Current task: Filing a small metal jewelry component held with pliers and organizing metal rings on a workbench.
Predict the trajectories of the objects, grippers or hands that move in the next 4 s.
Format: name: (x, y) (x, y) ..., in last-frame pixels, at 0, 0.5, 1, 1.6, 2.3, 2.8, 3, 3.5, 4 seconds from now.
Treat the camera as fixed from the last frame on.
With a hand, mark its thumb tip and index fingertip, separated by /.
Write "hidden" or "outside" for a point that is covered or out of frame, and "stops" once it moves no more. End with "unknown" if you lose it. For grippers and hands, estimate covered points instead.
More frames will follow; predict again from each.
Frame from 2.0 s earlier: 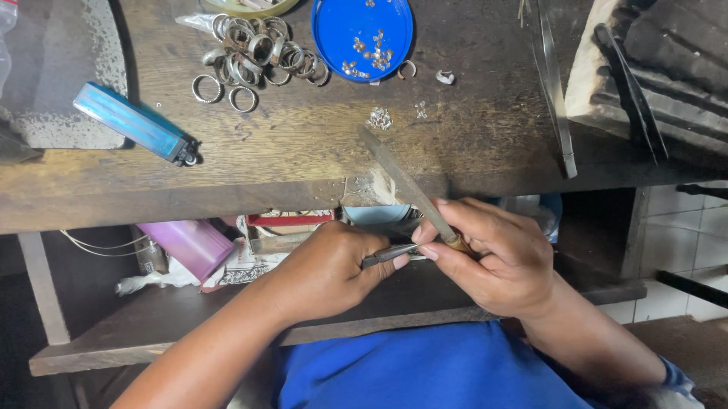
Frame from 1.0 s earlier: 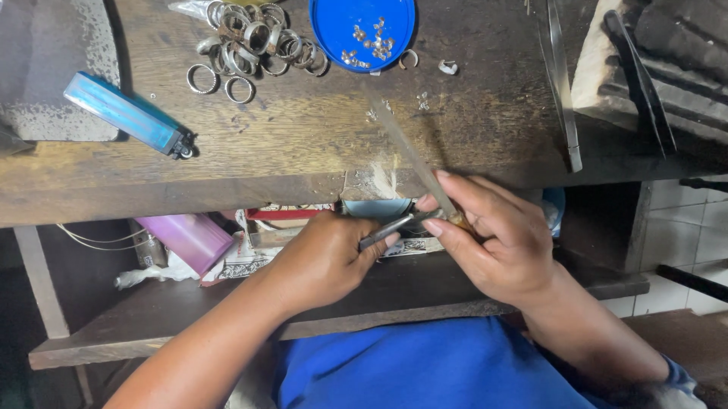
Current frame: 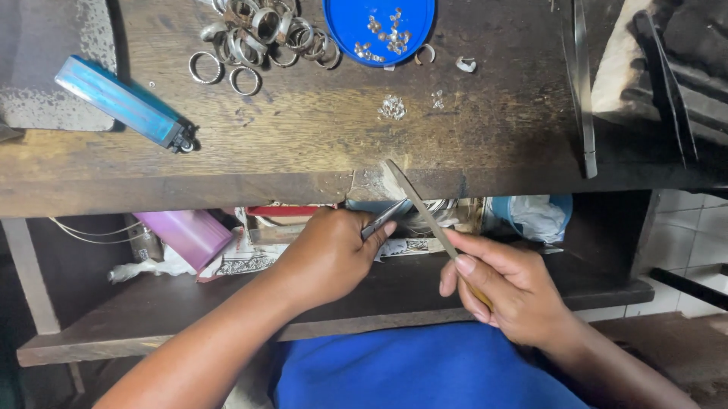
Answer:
flat metal file with wooden handle: (435, 227) (426, 214) (426, 204) (434, 229) (436, 230) (428, 222) (439, 182) (416, 203) (412, 196)
needle-nose metal pliers: (381, 220) (380, 221) (378, 222) (379, 221) (380, 221) (378, 224) (382, 243) (385, 258) (385, 256)
left hand: (392, 228)/(363, 253) (391, 227)/(364, 255) (392, 230)/(358, 257) (395, 230)/(357, 256) (394, 231)/(361, 255) (392, 231)/(360, 259) (379, 254)/(357, 265) (399, 271)/(371, 274) (400, 269)/(372, 270)
right hand: (464, 267)/(446, 231) (453, 249)/(434, 212) (452, 241)/(434, 204) (460, 266)/(442, 228) (462, 267)/(444, 233) (453, 256)/(435, 221) (451, 239)/(449, 201) (430, 260)/(440, 206) (427, 256)/(439, 203)

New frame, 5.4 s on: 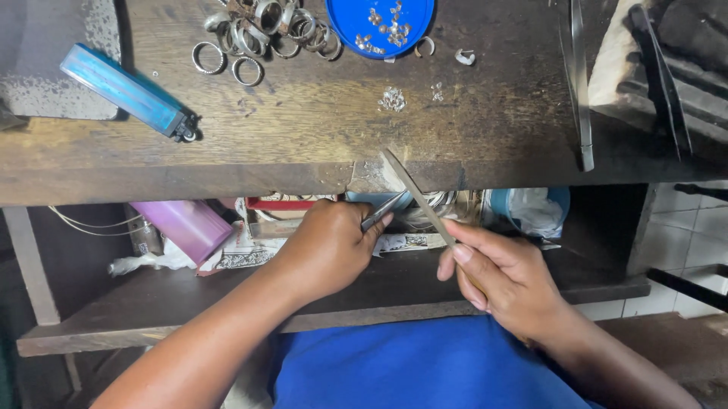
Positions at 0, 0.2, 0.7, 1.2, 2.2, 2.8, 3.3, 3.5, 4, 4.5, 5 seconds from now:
flat metal file with wooden handle: (433, 217) (436, 216) (431, 207) (438, 212) (443, 216) (476, 229) (467, 219) (436, 212) (470, 198) (396, 193) (397, 190)
needle-nose metal pliers: (379, 214) (380, 215) (378, 214) (378, 215) (379, 214) (379, 215) (378, 214) (376, 213) (380, 222) (381, 247) (381, 246)
left hand: (387, 219)/(366, 243) (388, 221)/(367, 244) (386, 219)/(370, 236) (388, 220)/(367, 242) (388, 219)/(364, 245) (373, 224)/(359, 238) (378, 221)/(365, 233) (377, 220)/(362, 234) (393, 229)/(366, 248) (401, 258)/(367, 264) (399, 260)/(368, 263)
right hand: (460, 255)/(443, 220) (464, 250)/(447, 215) (463, 238)/(442, 204) (469, 242)/(447, 209) (475, 248)/(455, 213) (510, 264)/(489, 227) (497, 253)/(476, 215) (465, 241)/(444, 206) (487, 254)/(492, 202) (421, 243)/(426, 193) (418, 246)/(424, 191)

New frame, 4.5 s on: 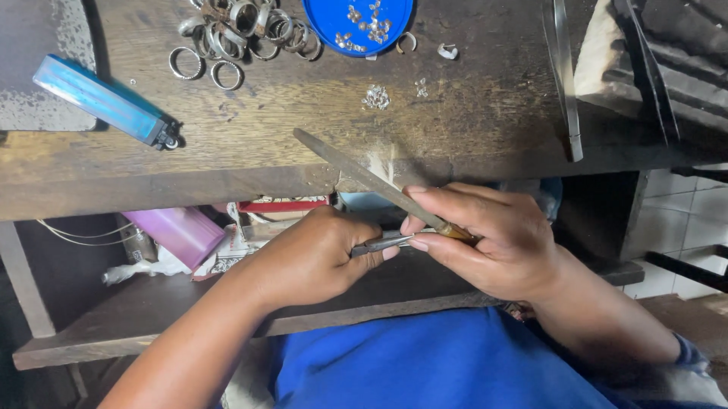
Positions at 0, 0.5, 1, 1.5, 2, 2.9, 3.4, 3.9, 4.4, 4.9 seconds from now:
flat metal file with wooden handle: (387, 191) (387, 188) (385, 182) (439, 227) (426, 224) (408, 181) (408, 179) (402, 174) (442, 216) (433, 221)
needle-nose metal pliers: (375, 245) (374, 245) (375, 242) (372, 216) (372, 217) (385, 249) (384, 247) (381, 242) (370, 213) (371, 213)
left hand: (396, 256)/(362, 263) (394, 258)/(363, 262) (391, 251)/(365, 259) (389, 221)/(368, 247) (389, 220)/(386, 232) (402, 263)/(387, 259) (400, 256)/(383, 258) (400, 251)/(374, 259) (385, 218)/(356, 246) (383, 217)/(357, 243)
right hand: (414, 240)/(416, 190) (412, 243)/(415, 188) (411, 240)/(413, 181) (469, 266)/(450, 229) (456, 264)/(438, 228) (426, 243)/(440, 193) (425, 239)/(438, 189) (422, 232)/(433, 185) (473, 253)/(454, 211) (466, 257)/(446, 219)

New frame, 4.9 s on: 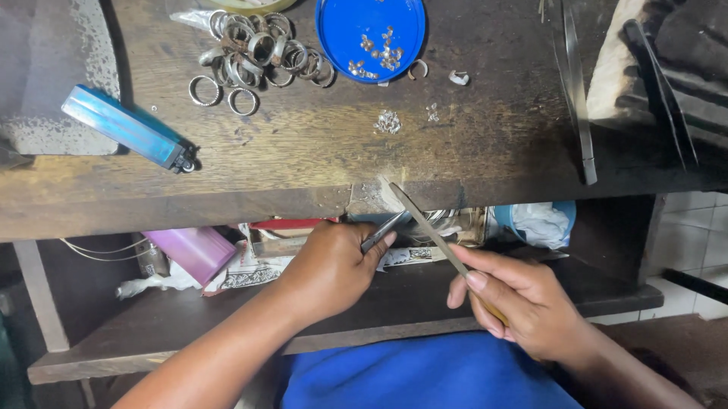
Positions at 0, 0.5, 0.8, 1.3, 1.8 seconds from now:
flat metal file with wooden handle: (441, 244) (468, 236) (441, 212) (407, 225) (404, 219)
needle-nose metal pliers: (379, 234) (377, 236) (387, 265) stops
left hand: (391, 239)/(365, 264) (390, 240)/(371, 262) (398, 274)/(376, 281) (405, 286)/(381, 288) (403, 281)/(379, 283)
right hand: (475, 282)/(454, 243) (502, 273)/(479, 234) (452, 270)/(461, 214) (428, 273)/(432, 226) (425, 266)/(429, 221)

